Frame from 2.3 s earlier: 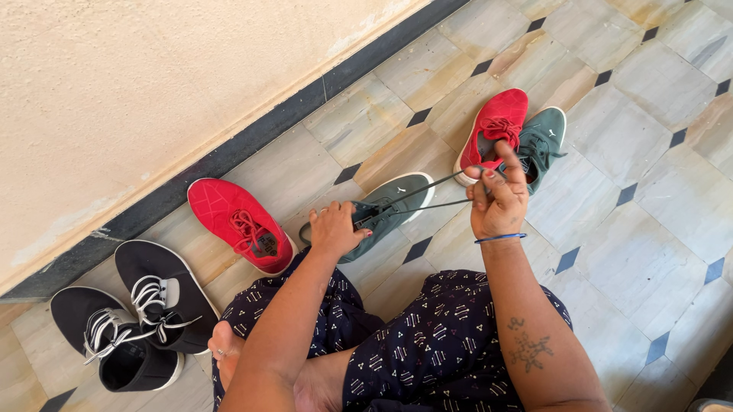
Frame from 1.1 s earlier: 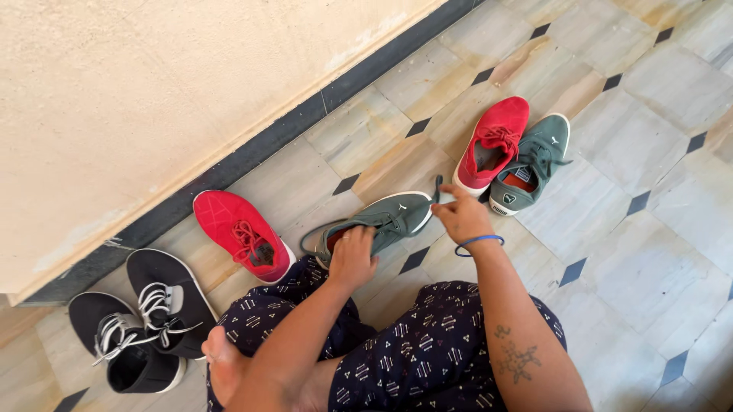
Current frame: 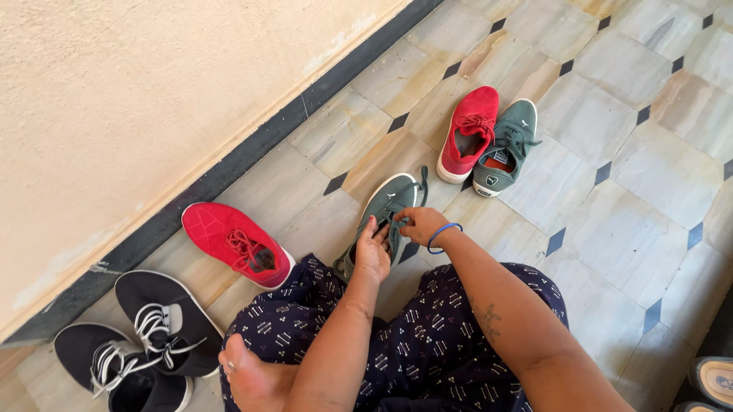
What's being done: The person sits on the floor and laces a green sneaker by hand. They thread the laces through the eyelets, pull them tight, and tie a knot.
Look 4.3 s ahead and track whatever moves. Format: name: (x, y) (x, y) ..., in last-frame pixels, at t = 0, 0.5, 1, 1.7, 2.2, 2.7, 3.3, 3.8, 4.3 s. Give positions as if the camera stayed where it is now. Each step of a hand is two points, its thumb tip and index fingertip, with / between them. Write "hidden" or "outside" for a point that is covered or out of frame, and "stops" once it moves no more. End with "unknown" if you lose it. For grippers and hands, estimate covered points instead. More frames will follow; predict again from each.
green sneaker: (384, 215) (388, 215) (388, 208) (389, 231) stops
green shoelace: (401, 221) (399, 229) (404, 220) (390, 224) (397, 215) (392, 239) (390, 232) (410, 224) (401, 218)
left hand: (370, 218)/(389, 218) (380, 213)/(393, 219) (403, 232)/(393, 207) (383, 232)/(384, 222) (373, 226)/(380, 221) stops
right hand: (401, 232)/(398, 220) (396, 219)/(407, 217) (404, 213)/(406, 215) (399, 220)/(384, 214) (411, 197)/(407, 191) (395, 227)/(388, 220) (394, 230)/(388, 224) (427, 187)/(427, 177) (412, 202)/(407, 204)

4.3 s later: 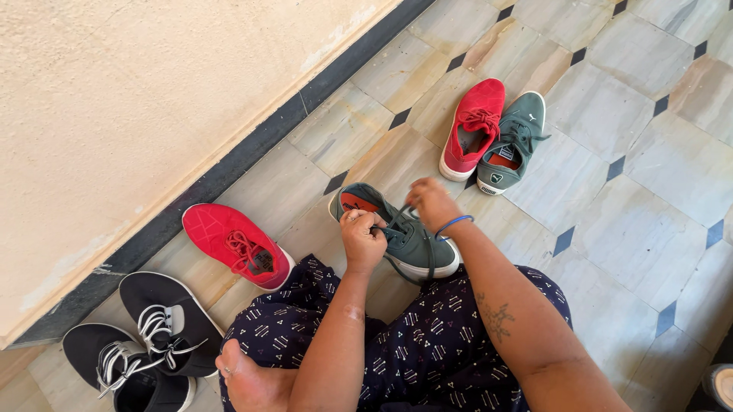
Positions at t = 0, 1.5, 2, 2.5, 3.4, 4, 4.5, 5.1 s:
green sneaker: (393, 233) (379, 238) (384, 239) (381, 242) (384, 241) (383, 237) (391, 224) (395, 222)
green shoelace: (403, 217) (408, 240) (399, 244) (395, 242) (398, 236) (393, 235) (387, 210) (388, 211)
left hand: (373, 229)/(380, 227) (355, 217)/(356, 215) (390, 229)/(389, 234) (383, 224)/(386, 230) (388, 226)/(386, 235) (377, 234)/(375, 229) (379, 218)/(374, 221) (382, 218)/(378, 218)
right hand: (415, 201)/(409, 203) (411, 248)/(405, 227) (413, 264)/(400, 229) (409, 264)/(397, 227) (403, 238)/(401, 232) (399, 241)/(389, 237) (393, 221)/(395, 216) (393, 218)/(398, 214)

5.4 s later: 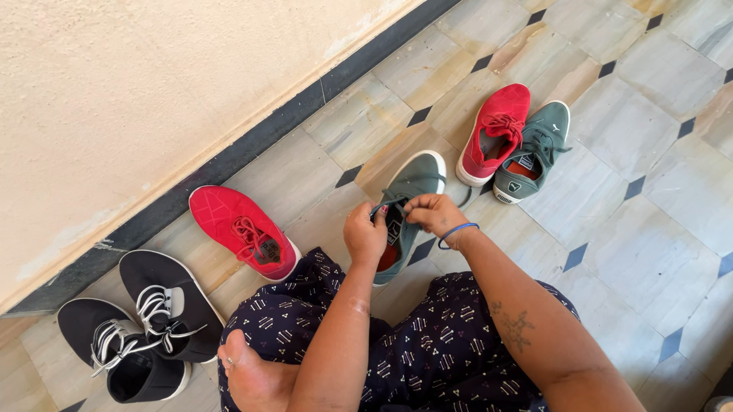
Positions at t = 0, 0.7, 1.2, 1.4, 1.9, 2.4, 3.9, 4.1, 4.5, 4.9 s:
green sneaker: (402, 213) (398, 221) (389, 219) (382, 219) (380, 221) (384, 216) (401, 234) (401, 235) (407, 235) (409, 239)
green shoelace: (397, 200) (410, 204) (420, 192) (420, 205) (451, 198) (409, 251) (403, 219) (403, 218) (411, 225) (402, 217)
left hand: (383, 207)/(377, 208) (380, 211)/(374, 211) (374, 211)/(367, 212) (367, 212)/(362, 211) (365, 215)/(360, 214) (379, 224)/(366, 217) (398, 246)/(403, 235) (398, 250)/(407, 238) (416, 259)/(423, 237) (406, 247)/(417, 219)
right hand: (408, 217)/(405, 215) (422, 225)/(414, 222) (440, 184)/(425, 193) (426, 200)/(408, 202) (481, 167)/(461, 158) (426, 295)/(406, 285) (413, 224)/(415, 215) (413, 223)/(414, 214) (424, 217)/(423, 212) (422, 214)/(421, 213)

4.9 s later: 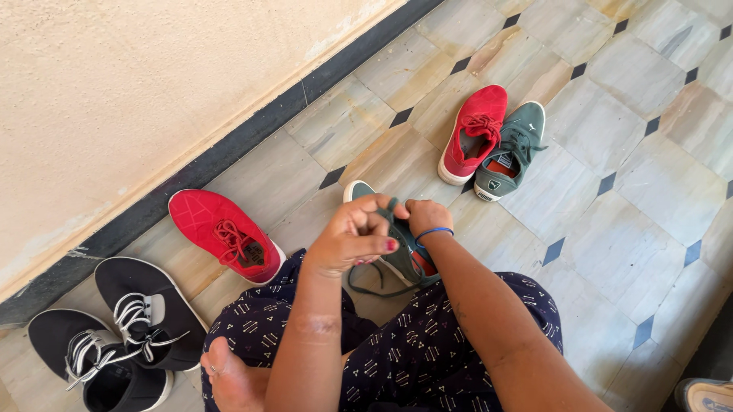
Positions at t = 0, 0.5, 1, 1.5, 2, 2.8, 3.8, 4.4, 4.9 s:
green shoelace: (388, 214) (369, 225) (383, 202) (381, 208) (392, 237) (384, 278) (301, 257) (318, 226) (283, 249)
left hand: (393, 243)/(403, 216) (373, 224)/(361, 229) (366, 204)/(367, 193) (352, 237)/(356, 219) (389, 230)/(384, 222) (367, 205)/(371, 207) (238, 205)/(247, 190) (145, 275)/(147, 245) (95, 267)/(91, 242)
right hand: (409, 214)/(408, 212) (409, 218)/(407, 215) (405, 231)/(404, 219) (387, 227)/(382, 226) (398, 245)/(388, 247) (381, 258)/(395, 209) (381, 251)/(380, 194) (402, 199)/(391, 196) (421, 186)/(413, 190)

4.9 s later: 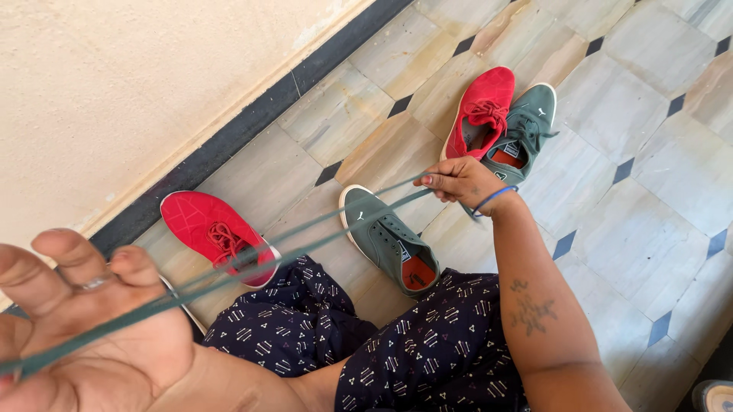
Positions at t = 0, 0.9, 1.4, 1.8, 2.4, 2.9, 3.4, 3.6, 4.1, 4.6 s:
green sneaker: (389, 240) (389, 240) (389, 240) (389, 240) (389, 240) (389, 240) (389, 243) (389, 239) (369, 252) (367, 244)
green shoelace: (275, 259) (383, 199) (372, 191) (335, 184) (432, 197) (398, 173) (379, 104) (378, 101) (376, 113) (385, 189)
left hand: (56, 300)/(48, 274) (380, 195)/(378, 192) (321, 195)/(319, 176) (234, 238)/(224, 215) (160, 252)/(161, 252) (207, 82)/(208, 98) (365, 232)/(339, 220) (367, 234)/(341, 221) (355, 220)/(338, 209) (358, 221)/(364, 213)
right hand: (428, 179)/(418, 184) (398, 212)/(381, 183) (419, 214)/(395, 199) (455, 155)/(450, 151) (689, 149)/(674, 145) (550, 108)/(565, 77) (426, 205)/(427, 182) (425, 233)/(426, 208) (404, 247)/(398, 223) (367, 242)/(365, 210)

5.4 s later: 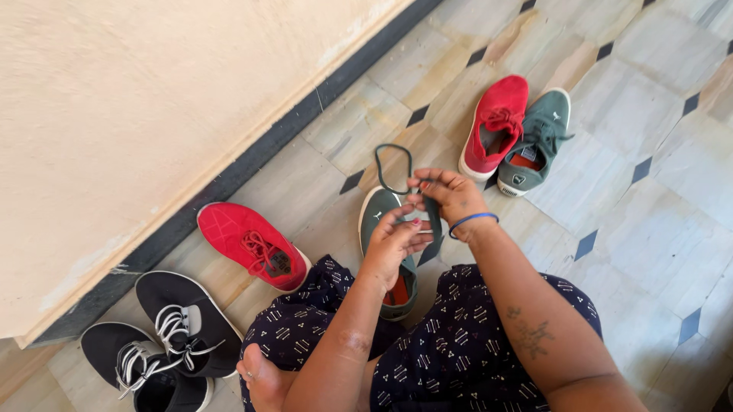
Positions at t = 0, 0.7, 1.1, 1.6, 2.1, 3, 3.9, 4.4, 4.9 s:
green shoelace: (418, 195) (424, 189) (434, 193) (438, 192) (442, 194) (417, 187) (425, 195) (421, 195) (402, 207)
left hand: (417, 223)/(414, 207) (421, 212)/(442, 221) (420, 228)/(435, 228) (422, 233)/(426, 228) (425, 232)/(431, 245) (392, 213)/(402, 225) (398, 223)/(404, 236) (337, 231)/(339, 251) (343, 216)/(358, 218)
right hand: (424, 186)/(416, 174) (440, 170)/(431, 152) (449, 170)/(447, 149) (453, 185)/(453, 147) (459, 182)/(460, 146) (421, 198)/(432, 172) (448, 166)/(450, 155) (501, 146)/(495, 139) (470, 150)/(471, 125)

